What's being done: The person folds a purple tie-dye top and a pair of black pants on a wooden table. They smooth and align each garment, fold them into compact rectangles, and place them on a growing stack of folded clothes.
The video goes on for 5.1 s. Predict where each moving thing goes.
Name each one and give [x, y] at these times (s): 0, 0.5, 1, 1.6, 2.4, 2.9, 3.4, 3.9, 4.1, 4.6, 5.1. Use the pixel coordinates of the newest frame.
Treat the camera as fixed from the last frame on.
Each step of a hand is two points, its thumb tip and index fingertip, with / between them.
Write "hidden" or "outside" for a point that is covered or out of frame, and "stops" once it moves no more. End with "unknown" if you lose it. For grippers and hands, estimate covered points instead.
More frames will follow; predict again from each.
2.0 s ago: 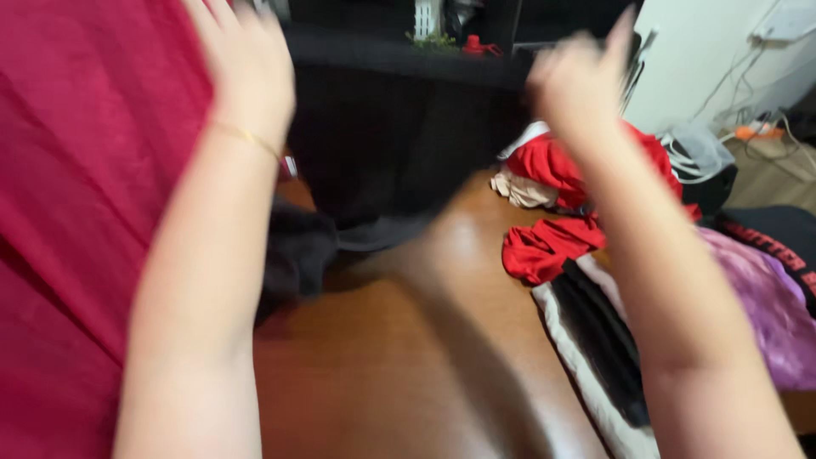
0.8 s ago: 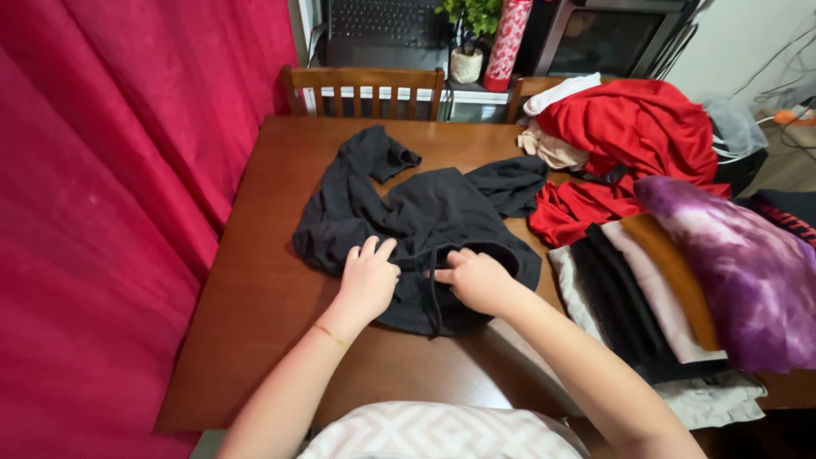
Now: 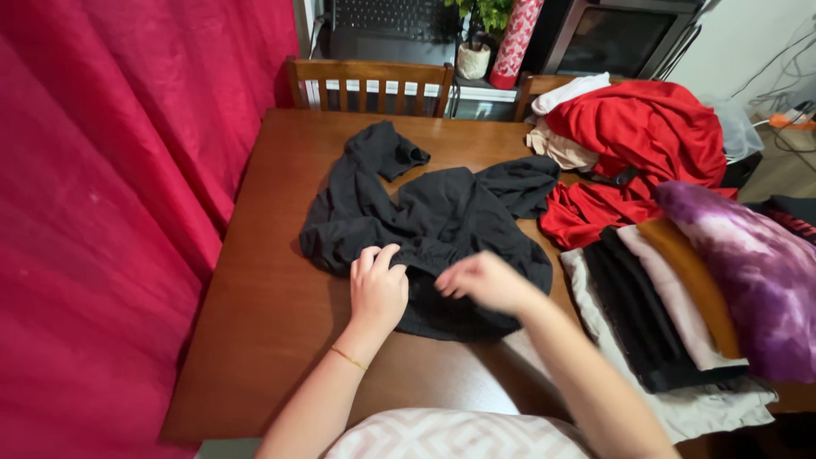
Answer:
black pants: [421, 227] [425, 238] [440, 252] [404, 241] [409, 218] [471, 105] [476, 93] [453, 92] [468, 93] [512, 67] [482, 130]
left hand: [404, 275]/[405, 268] [431, 276]/[438, 275] [414, 227]/[407, 224] [334, 206]/[326, 202] [412, 301]/[423, 288] outside outside outside outside outside outside
right hand: [455, 280]/[441, 287] [486, 292]/[478, 288] [506, 317]/[497, 306] [518, 316]/[504, 304] [529, 199]/[518, 185] [668, 33]/[687, 36] outside [652, 56]/[674, 23] [697, 12]/outside outside outside

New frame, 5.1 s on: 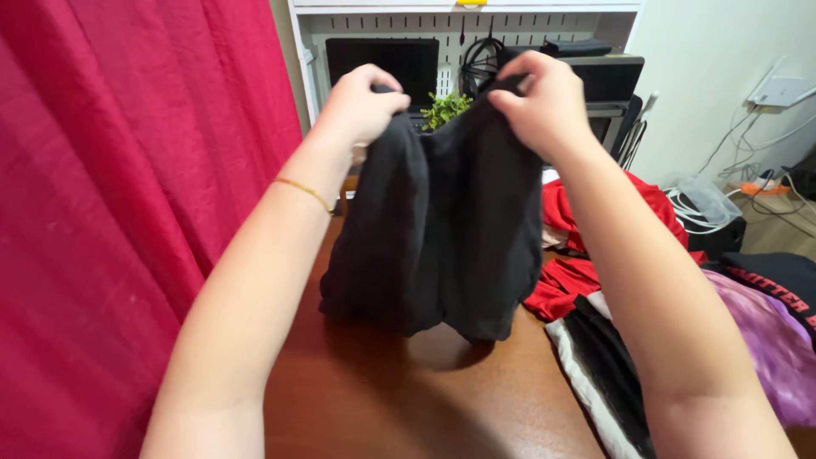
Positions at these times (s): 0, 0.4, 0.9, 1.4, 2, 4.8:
black pants: [436, 229] [450, 200] [403, 274] [410, 290] [417, 304] [523, 127]
left hand: [403, 102]/[398, 94] [328, 88]/[331, 72] [343, 130]/[350, 118] [374, 165]/[382, 155] [376, 177]/[383, 168] [326, 193]/[320, 192]
right hand: [497, 99]/[509, 79] [596, 89]/[606, 78] [554, 272]/[455, 251] [526, 296]/[434, 250] [507, 303]/[448, 261] [778, 68]/[787, 29]

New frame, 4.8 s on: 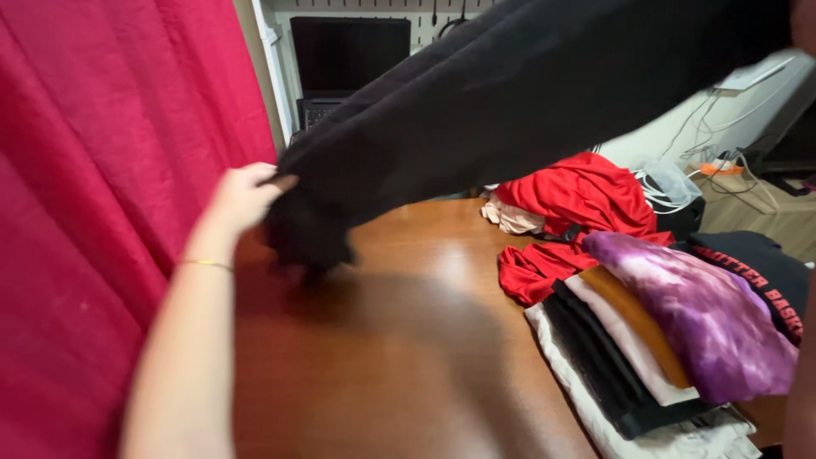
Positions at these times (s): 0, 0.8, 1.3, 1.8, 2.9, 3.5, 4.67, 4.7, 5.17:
black pants: [497, 108] [427, 303] [438, 310] [433, 299] [419, 261] [423, 271] [350, 320] stops
left hand: [294, 182]/[288, 180] [410, 279]/[403, 248] [453, 268]/[448, 264] [448, 251]/[432, 268] [373, 179]/[368, 199] [369, 205]/[373, 197] [318, 259]/[313, 252] [316, 261]/[309, 254] [314, 257]/[319, 271]
right hand: [746, 46]/[754, 5] [571, 185]/[534, 157] [601, 170]/[578, 141] [601, 159]/[579, 128] [630, 172]/[601, 122] [631, 194]/[597, 154] [460, 289]/[458, 293] [457, 297]/[455, 302] [440, 310]/[433, 317]

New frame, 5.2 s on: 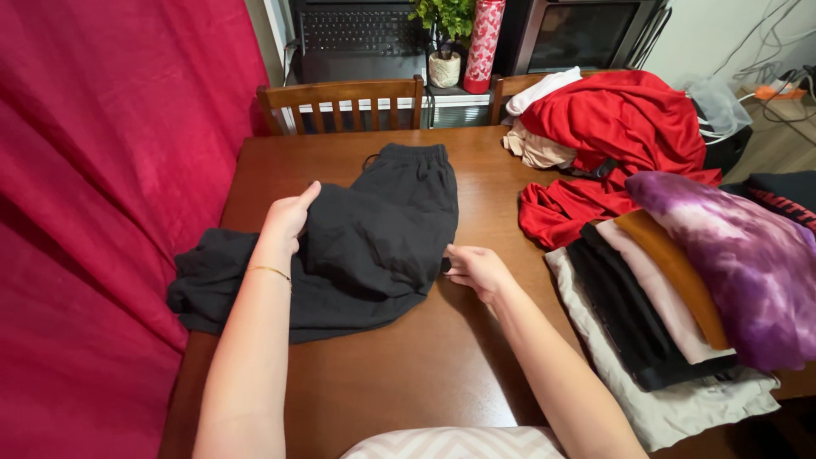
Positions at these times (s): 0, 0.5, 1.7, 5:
black pants: [357, 252] [356, 253] [396, 66] [400, 223]
left hand: [316, 185]/[323, 201] [315, 192]/[323, 203] outside [284, 261]/[282, 238]
right hand: [454, 247]/[446, 254] [455, 221]/[441, 226] unknown

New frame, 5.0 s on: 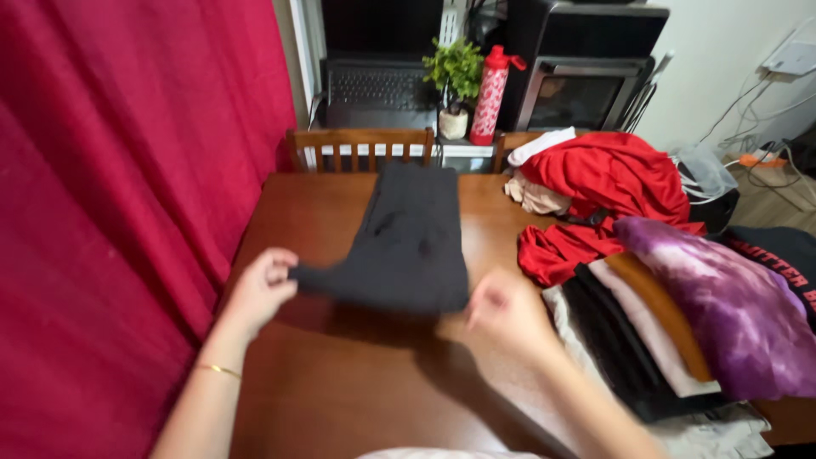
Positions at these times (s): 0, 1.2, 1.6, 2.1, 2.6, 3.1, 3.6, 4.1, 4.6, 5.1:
black pants: [405, 249] [372, 279] [371, 283] [376, 284] [365, 272] [363, 276] [348, 277] [368, 264] [375, 268] [379, 269]
left hand: [297, 280]/[297, 258] [324, 328]/[326, 292] [328, 272]/[324, 262] [345, 274]/[332, 257] [393, 316]/[388, 269] [377, 299]/[371, 273] [254, 190]/[234, 180] [176, 310]/[152, 309] [186, 356]/[153, 365] [165, 362]/[153, 382]
right hand: [480, 303]/[483, 300] [417, 318]/[425, 295] [430, 276]/[424, 262] [459, 256]/[472, 235] [467, 258]/[486, 239] [494, 262]/[515, 256] [486, 262]/[507, 260] [492, 194]/[514, 165] [492, 248]/[510, 232] [502, 251]/[512, 240]

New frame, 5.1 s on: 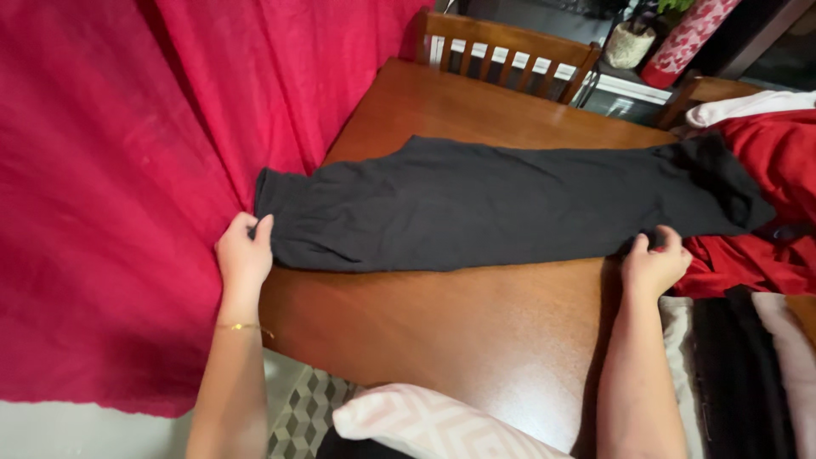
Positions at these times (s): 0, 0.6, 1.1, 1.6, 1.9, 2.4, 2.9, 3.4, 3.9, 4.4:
black pants: [491, 207] [508, 202] [493, 207] [493, 210] [499, 210] [484, 226] [482, 226] [493, 235] [524, 227] [522, 219]
left hand: [270, 218]/[256, 231] [307, 167]/[287, 172] [271, 203]/[253, 210] [294, 256]/[251, 226] [283, 262]/[240, 232] [271, 273]/[234, 235] [272, 280]/[231, 230] [418, 208]/[394, 128] [455, 192]/[453, 162] [482, 295]/[471, 227]
right hand: [642, 239]/[663, 230] [637, 235]/[652, 225] [637, 236]/[661, 224] [610, 226]/[628, 211] [455, 261]/[458, 227] [400, 321]/[406, 257] [362, 322]/[352, 262] [376, 272]/[378, 252] [570, 249]/[561, 251] [513, 259]/[511, 236]

